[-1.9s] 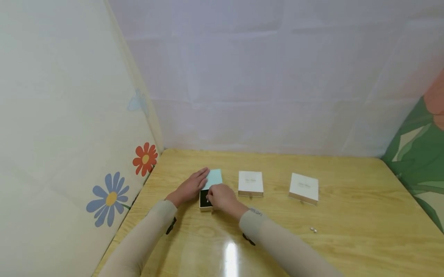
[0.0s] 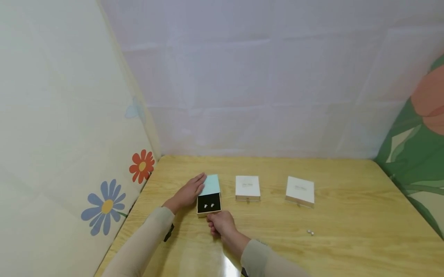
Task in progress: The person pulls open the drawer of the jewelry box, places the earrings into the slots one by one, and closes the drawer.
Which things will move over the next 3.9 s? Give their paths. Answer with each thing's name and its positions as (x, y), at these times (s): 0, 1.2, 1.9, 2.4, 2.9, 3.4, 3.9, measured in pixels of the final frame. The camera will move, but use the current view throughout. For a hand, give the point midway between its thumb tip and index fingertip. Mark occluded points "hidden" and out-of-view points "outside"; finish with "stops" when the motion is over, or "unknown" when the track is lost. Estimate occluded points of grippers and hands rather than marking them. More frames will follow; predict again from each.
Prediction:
right hand: (210, 222) (210, 219) (210, 216) (210, 213) (211, 211) (210, 209) (210, 207)

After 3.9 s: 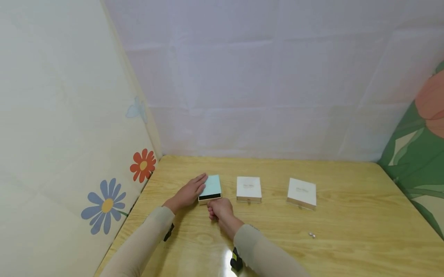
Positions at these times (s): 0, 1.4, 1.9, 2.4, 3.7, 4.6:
light blue jewelry box drawer: (210, 198) (210, 195) (212, 196) (212, 197) (199, 204) (199, 204)
left hand: (209, 181) (208, 182) (209, 182) (209, 182) (218, 180) (240, 180)
right hand: (211, 207) (210, 204) (209, 203) (210, 204) (227, 203) (245, 205)

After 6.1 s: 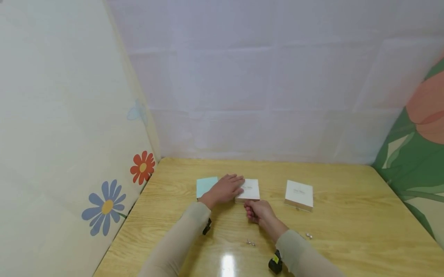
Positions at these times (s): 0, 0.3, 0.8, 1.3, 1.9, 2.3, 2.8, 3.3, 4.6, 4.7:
right hand: (249, 206) (249, 206) (249, 208) (249, 209) (249, 211) (249, 213) (249, 214) (249, 216) (247, 221) (247, 221)

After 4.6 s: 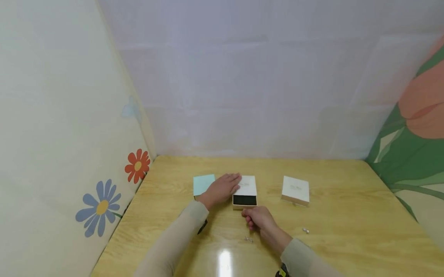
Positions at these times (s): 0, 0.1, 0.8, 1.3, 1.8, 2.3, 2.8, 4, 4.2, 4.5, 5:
right hand: (246, 218) (246, 217) (246, 219) (247, 221) (247, 222) (247, 223) (247, 223) (248, 231) (247, 234) (249, 241) (249, 241)

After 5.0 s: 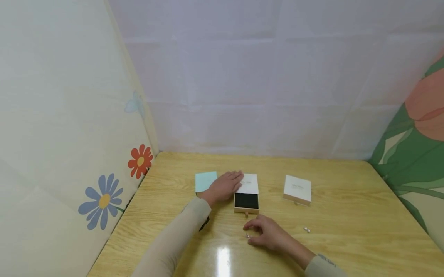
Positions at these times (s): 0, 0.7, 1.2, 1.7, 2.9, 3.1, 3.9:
silver star earring: (247, 236) (247, 236) (246, 235) (246, 235) (247, 231) (247, 224) (244, 207)
right hand: (249, 239) (249, 239) (250, 240) (250, 240) (250, 234) (250, 228) (249, 209)

